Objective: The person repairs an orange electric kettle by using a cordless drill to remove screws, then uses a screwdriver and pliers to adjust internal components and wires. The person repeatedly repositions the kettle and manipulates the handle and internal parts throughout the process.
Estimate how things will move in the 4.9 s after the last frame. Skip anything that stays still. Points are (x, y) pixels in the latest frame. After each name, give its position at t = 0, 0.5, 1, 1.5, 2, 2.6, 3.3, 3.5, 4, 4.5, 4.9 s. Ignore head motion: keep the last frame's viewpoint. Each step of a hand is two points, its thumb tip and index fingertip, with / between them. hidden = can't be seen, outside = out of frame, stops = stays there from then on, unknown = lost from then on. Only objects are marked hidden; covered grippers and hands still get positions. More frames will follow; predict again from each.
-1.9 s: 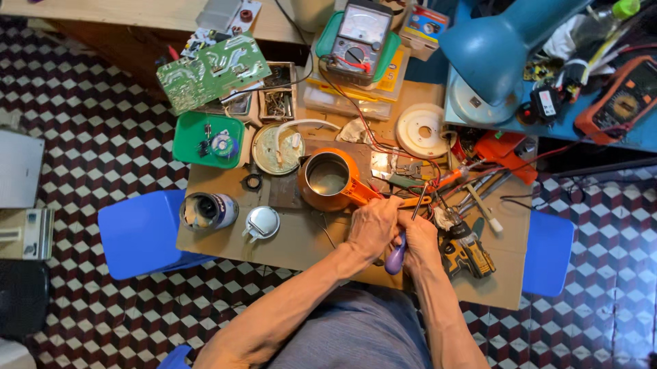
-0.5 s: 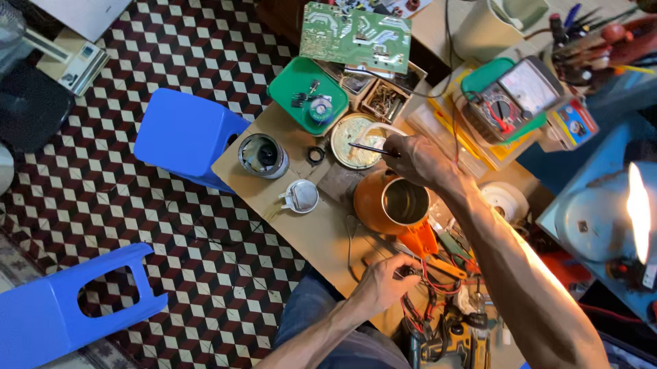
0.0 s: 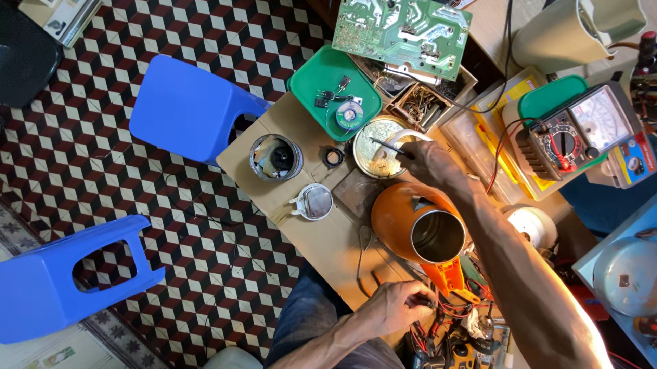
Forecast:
orange electric kettle: (418, 224) (418, 224) (436, 221) (450, 221) (449, 214) (446, 209) (454, 216) (454, 216) (458, 225) stops
purple-handled screwdriver: (409, 155) (525, 328) outside outside (569, 346) (570, 330) (563, 331) (547, 324) (558, 304) (552, 269) (548, 269)
left hand: (427, 312)/(430, 298) (441, 311)/(426, 280) (486, 281)/(478, 263) (501, 273)/(494, 257) (510, 239)/(496, 241) (507, 228)/(494, 230) (527, 235)/(509, 243) (524, 237)/(508, 244) (537, 237)/(501, 250) (552, 257)/(528, 254) (554, 261)/(531, 256)
right hand: (399, 159)/(403, 158) (508, 311)/(515, 296) outside outside outside/(575, 349) (565, 353)/(572, 329) (561, 351)/(566, 327) (548, 345)/(545, 322) (543, 293)/(532, 289) (541, 268)/(523, 243) (538, 262)/(523, 247)

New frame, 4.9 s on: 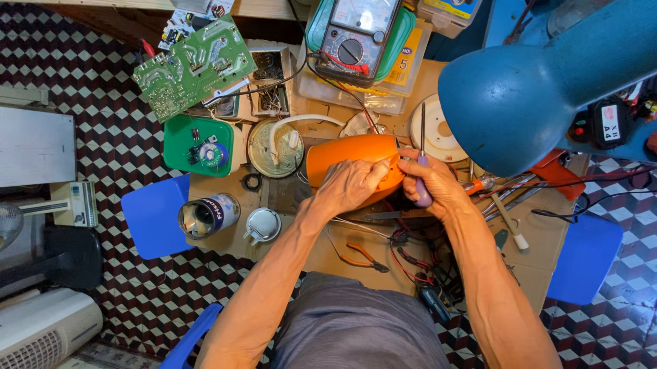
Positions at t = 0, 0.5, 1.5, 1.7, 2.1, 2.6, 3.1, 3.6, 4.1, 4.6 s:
orange electric kettle: (353, 169) (353, 171) (339, 179) (337, 180) (337, 181) (336, 182) (331, 185) (329, 186) stops
purple-handled screwdriver: (422, 159) (419, 163) (404, 177) (399, 181) (394, 183) (387, 185) (378, 188) (375, 189) (373, 189) (368, 200)
left hand: (382, 162)/(382, 165) (382, 164)/(373, 178) (338, 169)/(332, 193) (326, 170)/(323, 197) (322, 173)/(324, 190) (318, 178)/(323, 188) (308, 185)/(317, 202) (304, 186)/(312, 200) (299, 187)/(310, 204) (297, 176)/(310, 187)
right hand: (402, 162)/(396, 153) (400, 165)/(394, 159) (387, 176)/(382, 167) (379, 182)/(374, 171) (373, 184)/(368, 173) (365, 190)/(363, 175) (356, 196)/(355, 179) (352, 197)/(354, 179) (349, 200)/(351, 179) (346, 208)/(348, 191)

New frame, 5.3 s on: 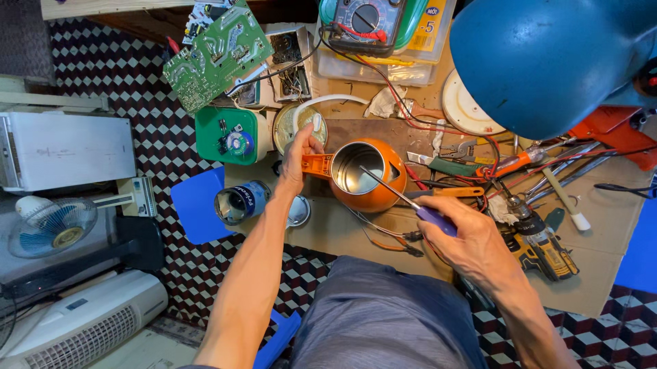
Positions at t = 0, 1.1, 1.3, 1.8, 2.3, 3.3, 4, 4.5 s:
orange electric kettle: (365, 174) (364, 171) (364, 172) (365, 173) (360, 164) (360, 170) (373, 182) (367, 189)
purple-handled screwdriver: (416, 207) (379, 186) (379, 188) (381, 184) (380, 168) (378, 170) (463, 174) (434, 230)
left hand: (306, 128)/(317, 149) (307, 127)/(315, 146) (308, 126)/(315, 145) (310, 127)/(318, 146) (307, 125)/(317, 141) (310, 130)/(317, 148) (324, 153)/(343, 175) (338, 174)/(358, 181)
right hand: (424, 224)/(422, 197) (389, 199)/(385, 179) (390, 201)/(385, 180) (395, 198)/(384, 178) (398, 189)/(379, 167) (396, 183)/(376, 169) (464, 189)/(463, 163) (435, 246)/(439, 227)

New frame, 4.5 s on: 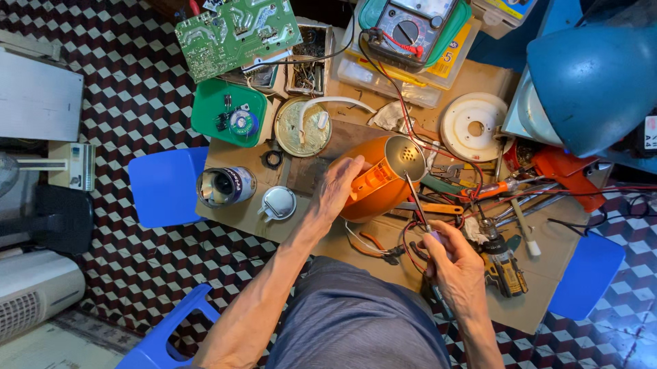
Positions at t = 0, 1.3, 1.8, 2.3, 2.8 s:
orange electric kettle: (378, 179) (386, 161) (395, 151) (372, 150) (376, 146)
purple-handled screwdriver: (428, 227) (429, 194) (432, 182) (448, 225) (437, 224)
left hand: (357, 160)/(368, 172) (403, 191)/(391, 143) (415, 160)/(410, 131) (384, 126)/(384, 126) (394, 129)/(394, 124)
right hand: (429, 239)/(430, 225) (423, 202)/(427, 189) (426, 193)/(428, 178) (453, 248)/(464, 227) (446, 243)/(453, 227)

